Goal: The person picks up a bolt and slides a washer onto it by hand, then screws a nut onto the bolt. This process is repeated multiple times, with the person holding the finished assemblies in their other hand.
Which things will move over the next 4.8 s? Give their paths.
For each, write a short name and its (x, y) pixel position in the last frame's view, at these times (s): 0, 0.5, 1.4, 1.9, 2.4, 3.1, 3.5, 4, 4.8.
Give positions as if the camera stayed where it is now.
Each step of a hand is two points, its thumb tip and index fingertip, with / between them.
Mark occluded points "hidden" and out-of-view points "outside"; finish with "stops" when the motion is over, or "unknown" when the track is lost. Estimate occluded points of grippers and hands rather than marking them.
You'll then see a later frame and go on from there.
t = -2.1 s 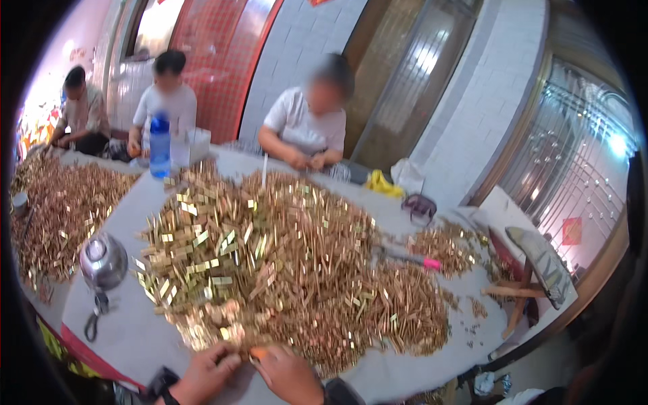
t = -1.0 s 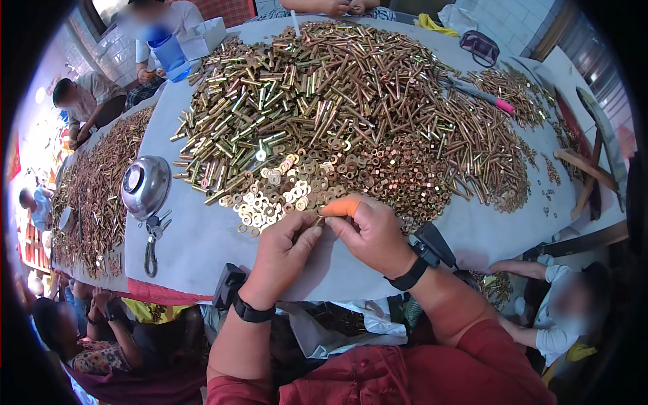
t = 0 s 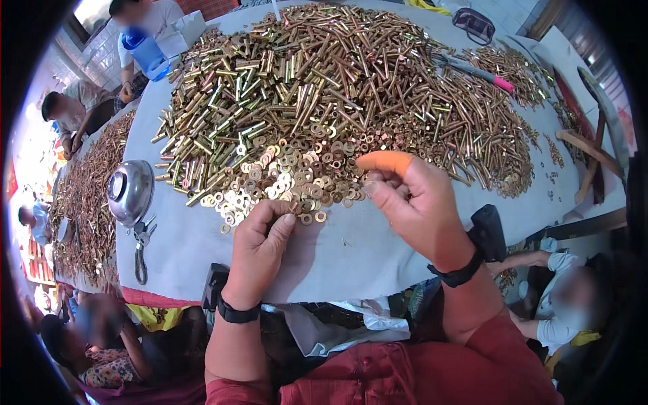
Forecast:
brass sleeve anchor bolt: (296, 209) (295, 207) (281, 212) (301, 211) (314, 215) (322, 227) (313, 216) (314, 216) (338, 277)
brass hex nut: hidden hidden hidden hidden (322, 215) (328, 227) (319, 215) (320, 217) hidden
left hand: (289, 217)/(292, 217) (295, 216)/(295, 215) (286, 217)/(287, 217) (296, 219)/(296, 217) (312, 229)/(308, 224) (322, 237)/(317, 231) (311, 227)/(307, 224) (308, 223)/(304, 223) (334, 275)/(332, 265)
right hand: (374, 189)/(368, 164) (459, 296)/(459, 277) (376, 211)/(371, 195) (352, 187)/(347, 179) (327, 211)/(315, 203) (332, 231)/(334, 216) (325, 215)/(327, 216) (335, 200)/(327, 209) (340, 200)/(329, 194)

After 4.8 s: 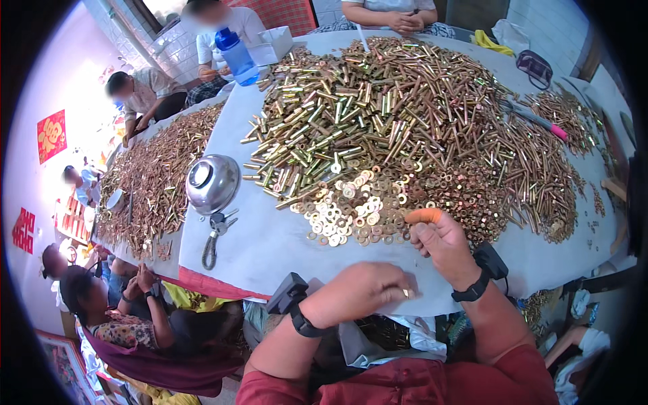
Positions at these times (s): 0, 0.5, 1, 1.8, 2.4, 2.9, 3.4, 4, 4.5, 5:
bunch of brass sleeves: hidden hidden (295, 165) (290, 212) (360, 221) (360, 222) (353, 224) (366, 241) (365, 245) (342, 227)
brass anchor bolt: hidden hidden hidden hidden hidden hidden hidden (400, 232) (391, 240) (383, 242)
left hand: (402, 290)/(402, 281) (281, 169)/(257, 165) (313, 166)/(296, 160) (264, 185)/(287, 181) (383, 224)/(378, 203) (378, 221)/(375, 212) (368, 227)/(372, 213) (372, 240)/(383, 223) (368, 241)/(380, 229) (367, 230)/(365, 210)
right hand: (418, 226)/(409, 220) (409, 232)/(402, 224) (409, 232)/(404, 224) (402, 236)/(397, 227) (372, 267)/(372, 258) (488, 181)/(494, 172) (495, 170)/(497, 163) (409, 240)/(405, 224) (403, 248)/(398, 229) (397, 256)/(386, 213)

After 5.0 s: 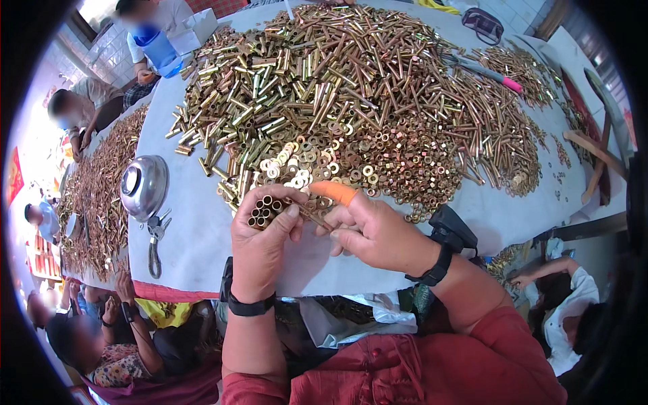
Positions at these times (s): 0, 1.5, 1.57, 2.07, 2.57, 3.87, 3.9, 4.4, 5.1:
bunch of brass sleeves: (267, 212) (304, 220) (305, 221) (298, 219) (300, 220) (314, 229) (314, 230) (314, 230) (302, 223)
brass anchor bolt: (317, 220) (328, 212) (327, 210) hidden hidden (337, 220) (337, 221) (336, 220) (330, 214)
left hand: (296, 210)/(290, 188) (330, 225)/(324, 219) (330, 225)/(324, 219) (321, 218)/(316, 212) (325, 222)/(318, 214) (335, 234)/(329, 222) (335, 233)/(328, 222) (333, 236)/(327, 223) (326, 225)/(321, 218)
right hand: (337, 233)/(316, 188) (338, 210)/(336, 196) (337, 212)/(334, 197) (371, 194)/(378, 188) (371, 185)/(364, 176) (344, 216)/(336, 208) (344, 218)/(336, 209) (338, 221)/(351, 212) (348, 195)/(340, 207)

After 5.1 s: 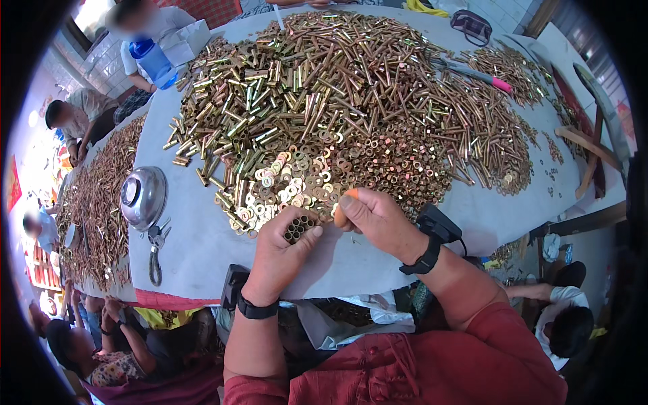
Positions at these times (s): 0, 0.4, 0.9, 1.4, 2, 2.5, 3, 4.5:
bunch of brass sleeves: (298, 229) (296, 227) (324, 261) (328, 243) (319, 234) (288, 219) (266, 217) (304, 229)
brass anchor bolt: (325, 219) (324, 218) (354, 271) hidden hidden hidden hidden hidden
brass anchor bolt: hidden hidden hidden hidden hidden (349, 164) (302, 219) (327, 215)
left hand: (321, 230)/(316, 224) (321, 227)/(315, 223) (342, 266)/(338, 258) (354, 251)/(348, 246) (341, 242)/(340, 229) (308, 219)/(307, 210) (281, 206)/(286, 203) (328, 228)/(320, 223)
right hand: (342, 200)/(334, 212) (338, 209)/(327, 205) (433, 138)/(451, 120) (372, 108)/(386, 75) (337, 128)/(332, 117) (346, 168)/(340, 142) (326, 237)/(318, 218) (329, 208)/(320, 206)

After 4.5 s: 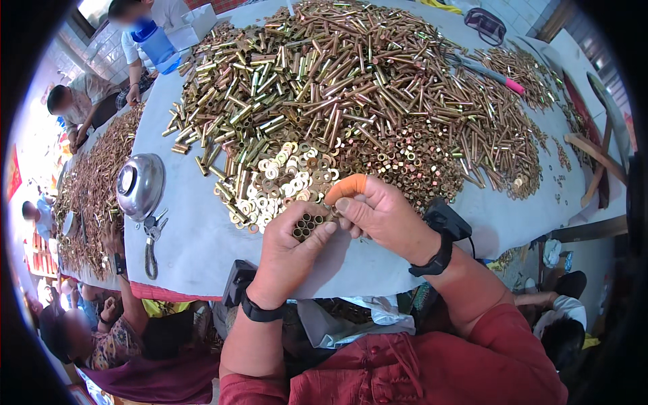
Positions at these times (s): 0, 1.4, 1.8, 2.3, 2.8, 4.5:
bunch of brass sleeves: (308, 226) (302, 223) (304, 227) (308, 230) (296, 220) (292, 219)
left hand: (334, 227)/(325, 220) (325, 223)/(318, 218) (325, 229)/(318, 221) (332, 234)/(322, 224) (320, 217)/(312, 214) (315, 217)/(307, 215)
right hand: (336, 205)/(326, 202) (347, 212)/(346, 201) (342, 221)/(333, 207) (336, 211)/(342, 208) (340, 195)/(333, 205) (342, 198)/(327, 196)

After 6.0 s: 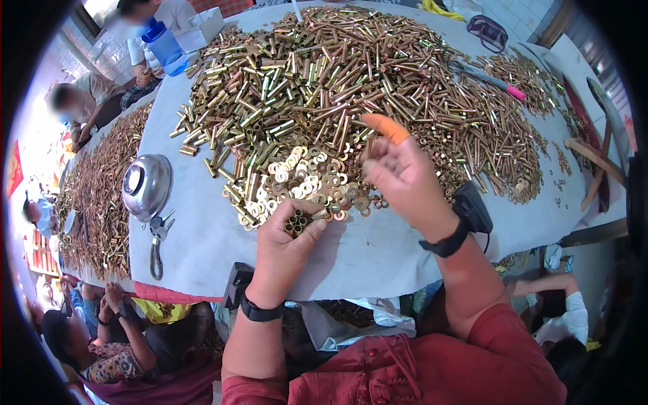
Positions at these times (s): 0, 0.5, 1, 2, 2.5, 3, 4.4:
bunch of brass sleeves: (297, 223) (293, 224) (277, 218) (288, 222) (306, 228) (306, 229) (325, 225)
brass anchor bolt: (369, 150) (344, 201) (329, 214) (319, 217) (329, 216) (330, 218) (349, 224)
left hand: (323, 221)/(317, 214) (324, 221)/(314, 213) (311, 214)/(306, 204) (314, 216)/(310, 216) (327, 225)/(320, 220) (328, 228)/(322, 221) (342, 231)/(332, 223)
right hand: (369, 162)/(366, 137) (346, 204)/(341, 184) (339, 224)/(339, 214) (349, 216)/(355, 207) (345, 211)/(344, 203) (340, 210)/(335, 201) (358, 224)/(353, 210)

